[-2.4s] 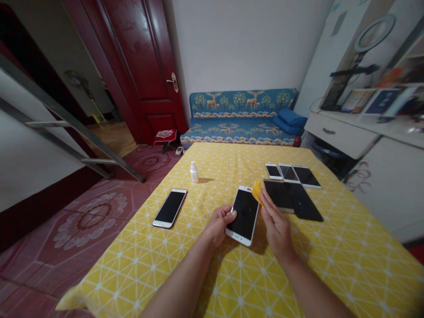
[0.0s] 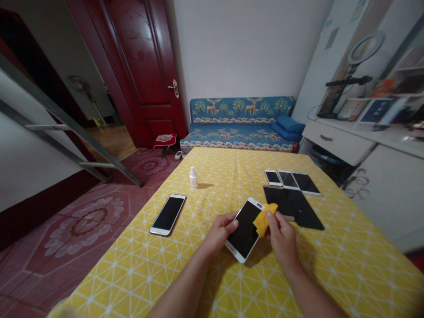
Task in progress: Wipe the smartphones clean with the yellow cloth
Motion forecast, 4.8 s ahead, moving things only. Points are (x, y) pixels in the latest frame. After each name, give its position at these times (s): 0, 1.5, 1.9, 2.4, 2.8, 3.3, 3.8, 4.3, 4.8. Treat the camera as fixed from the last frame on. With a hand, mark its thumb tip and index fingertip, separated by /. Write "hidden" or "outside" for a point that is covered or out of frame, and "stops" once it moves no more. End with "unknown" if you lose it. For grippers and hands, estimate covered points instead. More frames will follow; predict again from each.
white smartphone with pink back: (246, 230) (249, 221) (251, 224) (260, 240) (262, 241) (247, 218) (237, 211) (239, 210) (251, 238)
yellow cleaning cloth: (264, 219) (269, 222) (274, 228) (278, 233) (279, 228) (273, 204) (244, 213) (237, 221) (254, 206)
left hand: (243, 222)/(251, 216) (245, 242)/(254, 228) (245, 246)/(255, 234) (245, 262)/(259, 247) (253, 267)/(262, 243) (240, 225)/(244, 206) (231, 214)/(235, 204) (230, 215)/(237, 207) (246, 239)/(254, 219)
right hand: (268, 213)/(266, 223) (273, 209)/(274, 224) (273, 210)/(273, 220) (269, 215)/(271, 221) (271, 213)/(273, 219) (284, 206)/(278, 204) (243, 232)/(235, 214) (244, 238)/(231, 226) (257, 219)/(250, 203)

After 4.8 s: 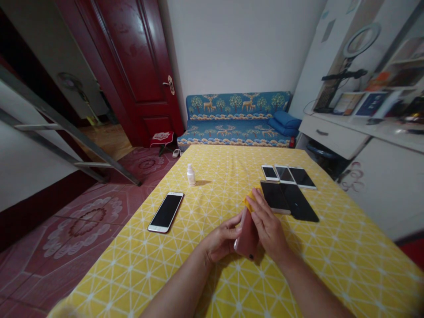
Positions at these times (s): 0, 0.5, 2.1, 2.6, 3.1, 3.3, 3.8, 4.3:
white smartphone with pink back: (248, 231) (234, 209) (260, 198) (293, 199) (318, 199) (320, 203) stops
yellow cleaning cloth: (250, 201) (242, 198) (250, 210) (250, 210) (250, 210) (250, 210) (243, 209) (243, 208)
left hand: (243, 233)/(251, 213) (226, 211)/(231, 199) (234, 209)/(227, 192) (234, 208)/(228, 197) (236, 210)/(231, 199) (236, 209)/(232, 201) (214, 207)/(217, 202) (175, 217)/(160, 199)
right hand: (254, 213)/(247, 197) (249, 218)/(238, 205) (269, 203)/(267, 197) unknown

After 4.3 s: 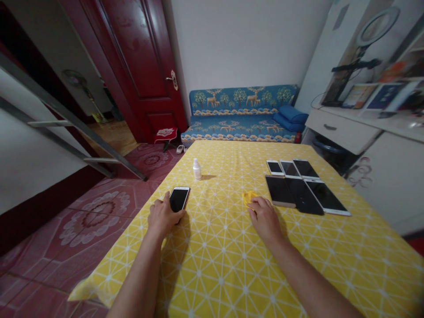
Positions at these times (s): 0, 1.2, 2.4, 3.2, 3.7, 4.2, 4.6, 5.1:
white smartphone in red-brown case: (176, 203) (250, 200) (258, 212) (256, 208) (255, 207) (248, 198) (241, 191) (232, 187)
yellow cleaning cloth: (250, 199) (249, 187) (252, 185) (246, 190) (254, 186) (242, 191) (236, 198) (244, 193)
left hand: (183, 209)/(168, 192) (252, 203)/(252, 194) (258, 211)/(260, 205) (254, 209)/(254, 206) (253, 207)/(254, 199) (245, 201)/(246, 198) (234, 193)/(234, 192) (232, 190)/(230, 185)
right hand: (251, 209)/(246, 209) (255, 203)/(247, 194) (259, 200)/(250, 188) (256, 203)/(246, 193) (260, 202)/(251, 189) (251, 208)/(239, 196) (246, 214)/(232, 204) (257, 209)/(241, 198)

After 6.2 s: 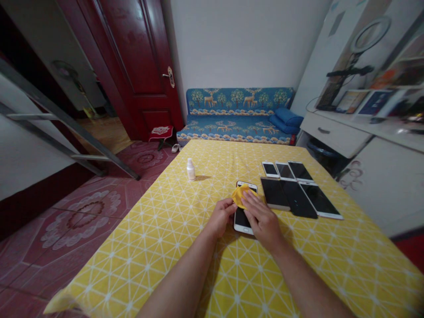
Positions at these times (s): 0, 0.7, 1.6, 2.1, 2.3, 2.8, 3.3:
white smartphone in red-brown case: (246, 208) (247, 213) (233, 200) (244, 211) (246, 211) (249, 215) (244, 211)
yellow cleaning cloth: (240, 196) (262, 189) (236, 198) (259, 188) (259, 188) (266, 190) (265, 189)
left hand: (242, 206)/(244, 204) (242, 206)/(247, 203) (233, 201)/(234, 201) (243, 204)/(248, 199) (259, 229)/(252, 194) (254, 231)/(256, 200) (239, 209)/(257, 206)
right hand: (248, 210)/(240, 197) (265, 200)/(263, 189) (245, 217)/(239, 204) (264, 205)/(264, 190) (264, 205)/(264, 191) (273, 204)/(268, 197) (265, 201)/(259, 196)

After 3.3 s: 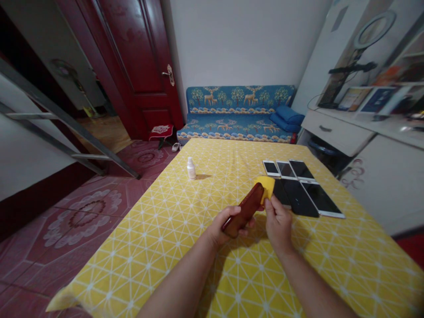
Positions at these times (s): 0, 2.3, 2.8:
white smartphone in red-brown case: (244, 210) (233, 198) (232, 198)
yellow cleaning cloth: (266, 187) (226, 209) (227, 209)
left hand: (240, 208)/(258, 205) (224, 194)/(240, 194) (221, 193)/(242, 196)
right hand: (266, 200)/(260, 195) (244, 223)/(227, 214) (241, 221)/(226, 212)

